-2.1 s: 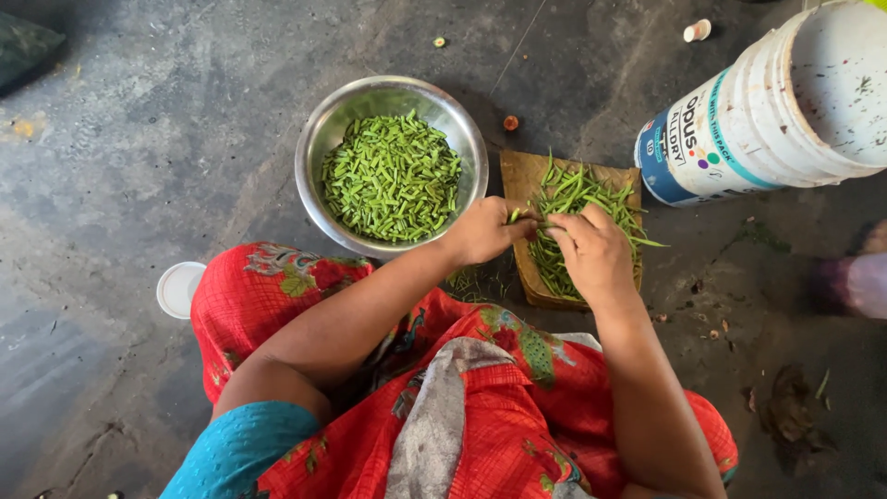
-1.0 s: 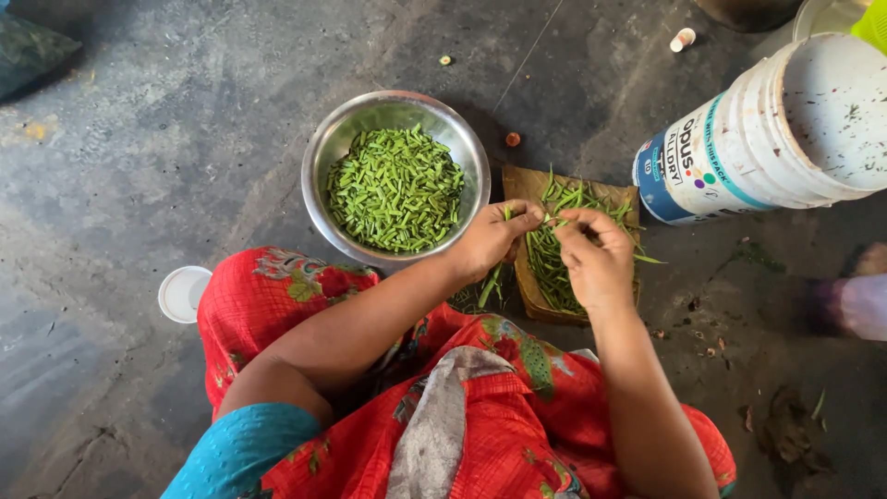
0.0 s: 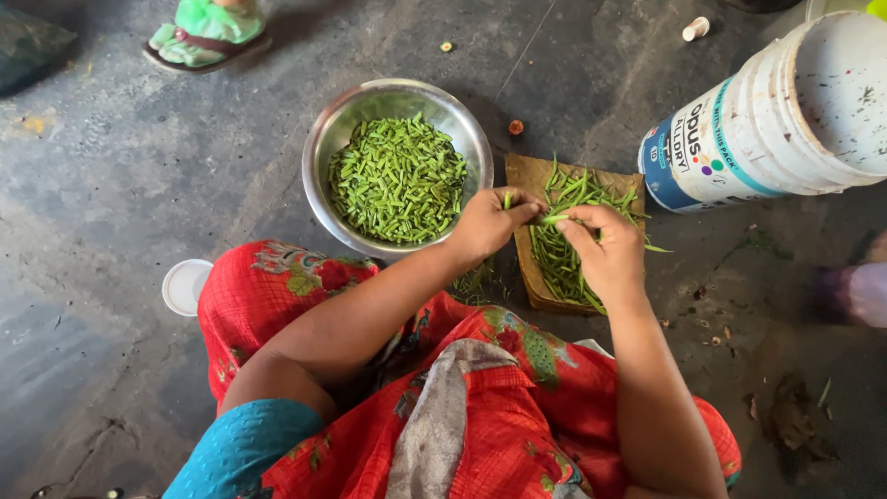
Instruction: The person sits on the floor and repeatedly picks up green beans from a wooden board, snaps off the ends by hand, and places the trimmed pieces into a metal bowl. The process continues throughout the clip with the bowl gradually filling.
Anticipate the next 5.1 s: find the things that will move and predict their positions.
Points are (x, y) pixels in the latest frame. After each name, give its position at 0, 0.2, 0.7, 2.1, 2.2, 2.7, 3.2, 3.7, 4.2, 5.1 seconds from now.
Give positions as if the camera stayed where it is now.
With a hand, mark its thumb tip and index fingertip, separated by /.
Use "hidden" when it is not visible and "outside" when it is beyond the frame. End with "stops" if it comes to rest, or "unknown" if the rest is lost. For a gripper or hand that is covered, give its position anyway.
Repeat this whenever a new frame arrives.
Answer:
handful of green beans: (507, 204) (515, 207) (524, 213) (535, 242) (536, 244) (527, 219) (530, 233) (504, 258) (501, 258) (504, 273)
left hand: (537, 207)/(544, 210) (541, 219)/(542, 219) (551, 226)/(552, 228) (544, 227)/(557, 229) (550, 264)/(550, 254) (537, 232)/(549, 228) (550, 241)/(554, 242) (551, 222)/(557, 232) (540, 203)/(547, 213) (554, 237)/(559, 236)
right hand: (562, 222)/(568, 212) (573, 221)/(580, 212) (558, 230)/(565, 223) (537, 245)/(540, 233) (565, 235)/(566, 228) (585, 245)/(577, 236) (566, 242)/(566, 235) (613, 230)/(613, 219) (521, 266)/(535, 262) (571, 235)/(573, 227)

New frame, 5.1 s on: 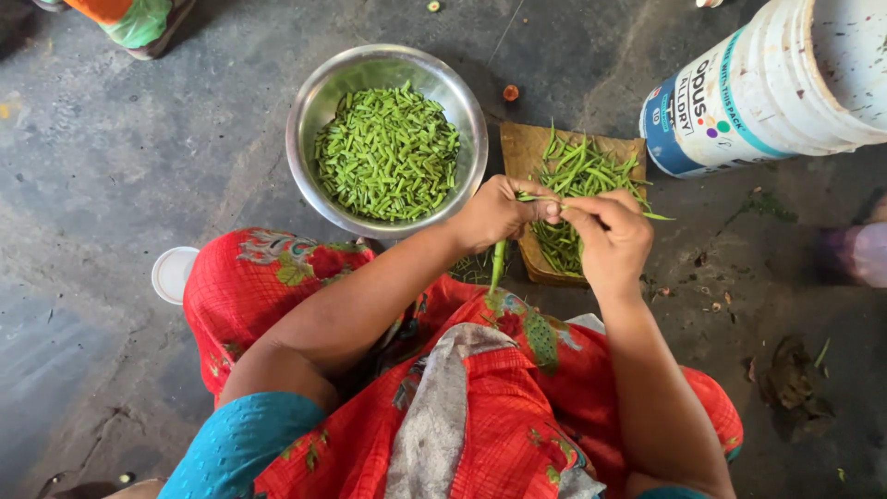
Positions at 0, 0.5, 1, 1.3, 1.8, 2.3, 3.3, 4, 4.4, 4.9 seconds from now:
handful of green beans: (502, 249) (490, 253) (487, 249) (527, 185) (511, 240) (502, 227) hidden hidden hidden (505, 240)
left hand: (553, 210)/(558, 208) (543, 221)/(547, 209) (540, 203)/(537, 202) (552, 199)/(551, 192) (555, 193)/(552, 189) (516, 141)/(523, 166) (577, 179)/(572, 173) (574, 197)/(577, 190) (578, 183)/(572, 187) (549, 205)/(560, 203)
right hand: (571, 209)/(573, 199) (552, 221)/(558, 205) (597, 190)/(599, 187) (560, 209)/(563, 201) (638, 174)/(633, 171) (506, 244)/(510, 242) (576, 199)/(585, 190) (618, 124)/(617, 121) (581, 158)/(582, 148) (577, 199)/(581, 195)

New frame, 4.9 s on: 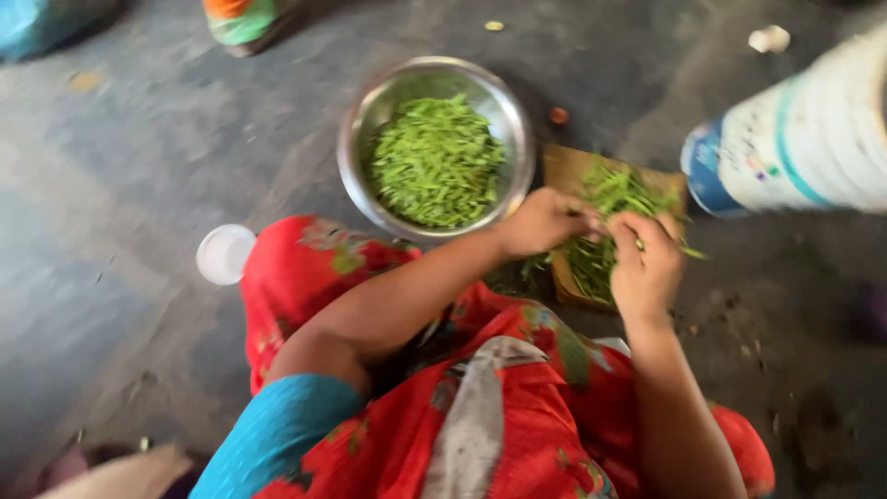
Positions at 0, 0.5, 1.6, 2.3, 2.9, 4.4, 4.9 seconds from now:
handful of green beans: (543, 258) (538, 249) (526, 255) (523, 255) (566, 225) (497, 259) (489, 247)
left hand: (592, 228)/(602, 227) (594, 223)/(592, 232) (587, 217)/(585, 227) (579, 199)/(579, 208) (590, 236)/(589, 236) (524, 223)/(525, 235) (506, 182)/(519, 207)
right hand: (622, 226)/(626, 222) (602, 230)/(603, 219) (642, 234)/(641, 219) (580, 249)/(593, 239) (604, 241)/(607, 228) outside outside

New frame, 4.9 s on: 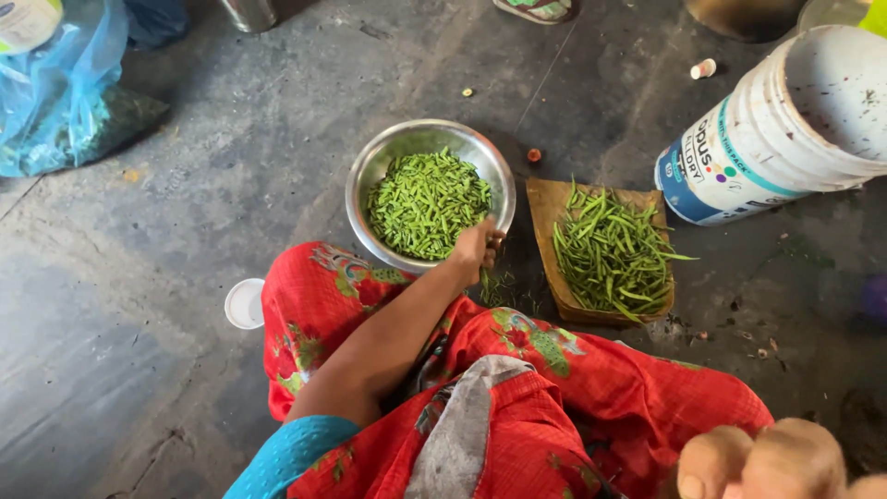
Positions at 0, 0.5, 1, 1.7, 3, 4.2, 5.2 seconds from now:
handful of green beans: (486, 272) (528, 284) (535, 242) (540, 236) (535, 232) (523, 240) (552, 252)
left hand: (493, 211)/(508, 233) (528, 194)/(575, 205) (545, 225)/(549, 234) (565, 244)/(566, 243) (555, 234)/(561, 238) (543, 248)/(547, 250) (556, 265)/(570, 239)
right hand: outside (558, 248)/(562, 222) (568, 244)/(573, 236) (593, 241)/(591, 233) (569, 229)/(568, 222) (558, 248)/(560, 241) (566, 248)/(565, 247)

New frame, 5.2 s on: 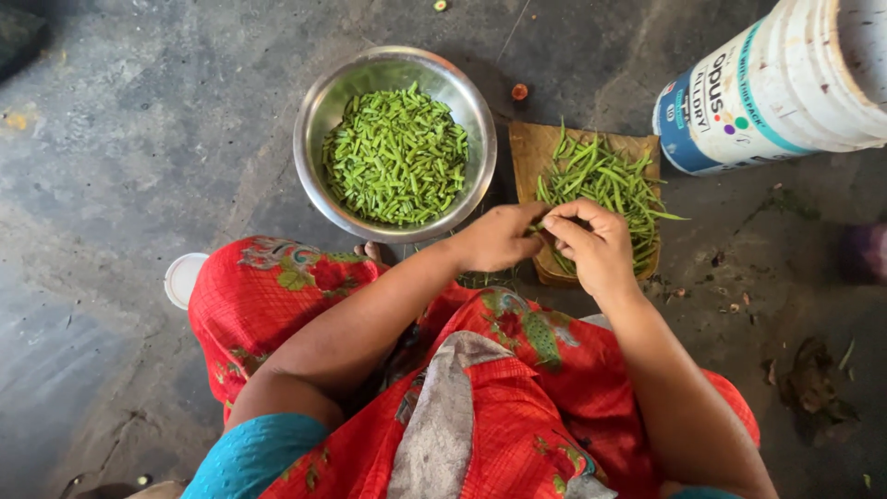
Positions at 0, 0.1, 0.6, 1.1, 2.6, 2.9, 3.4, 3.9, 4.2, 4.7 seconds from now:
handful of green beans: (534, 227) (535, 215) (488, 239) hidden (537, 221) (536, 220) (525, 209) (491, 248) (490, 257) (534, 207)
left hand: (537, 245)/(555, 212) (535, 234)/(547, 218) (528, 184)/(544, 194) (531, 201)/(536, 207) (540, 195)/(548, 214) (545, 192)/(549, 212) (546, 221)/(548, 217) (546, 199)/(550, 210) (542, 203)/(544, 215) (539, 210)/(546, 209)
right hand: (550, 223)/(549, 221) (568, 210)/(567, 208) (584, 201)/(588, 199) (568, 205)/(574, 199) (544, 232)/(556, 220) (549, 229)/(559, 219) (561, 220)/(562, 210) (635, 187)/(626, 186) (562, 205)/(564, 202) (553, 217)/(556, 199)

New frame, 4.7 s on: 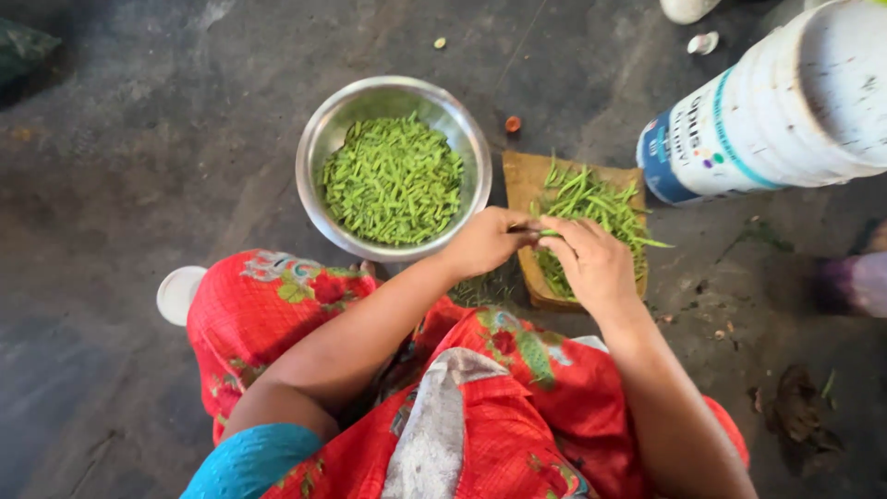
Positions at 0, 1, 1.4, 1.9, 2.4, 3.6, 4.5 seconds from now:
handful of green beans: (527, 230) hidden hidden hidden hidden (514, 308) (496, 266)
left hand: (531, 234)/(538, 233) (489, 248)/(491, 245) (483, 252)/(477, 248) (499, 233)/(507, 226) (524, 261)/(533, 262) (540, 259)/(547, 262) (536, 211)/(546, 208)
right hand: (545, 240)/(548, 223) (487, 231)/(487, 232) (477, 270)/(476, 265) (524, 242)/(522, 233) (564, 261)/(574, 253) (613, 247)/(607, 241) (564, 205)/(568, 201)

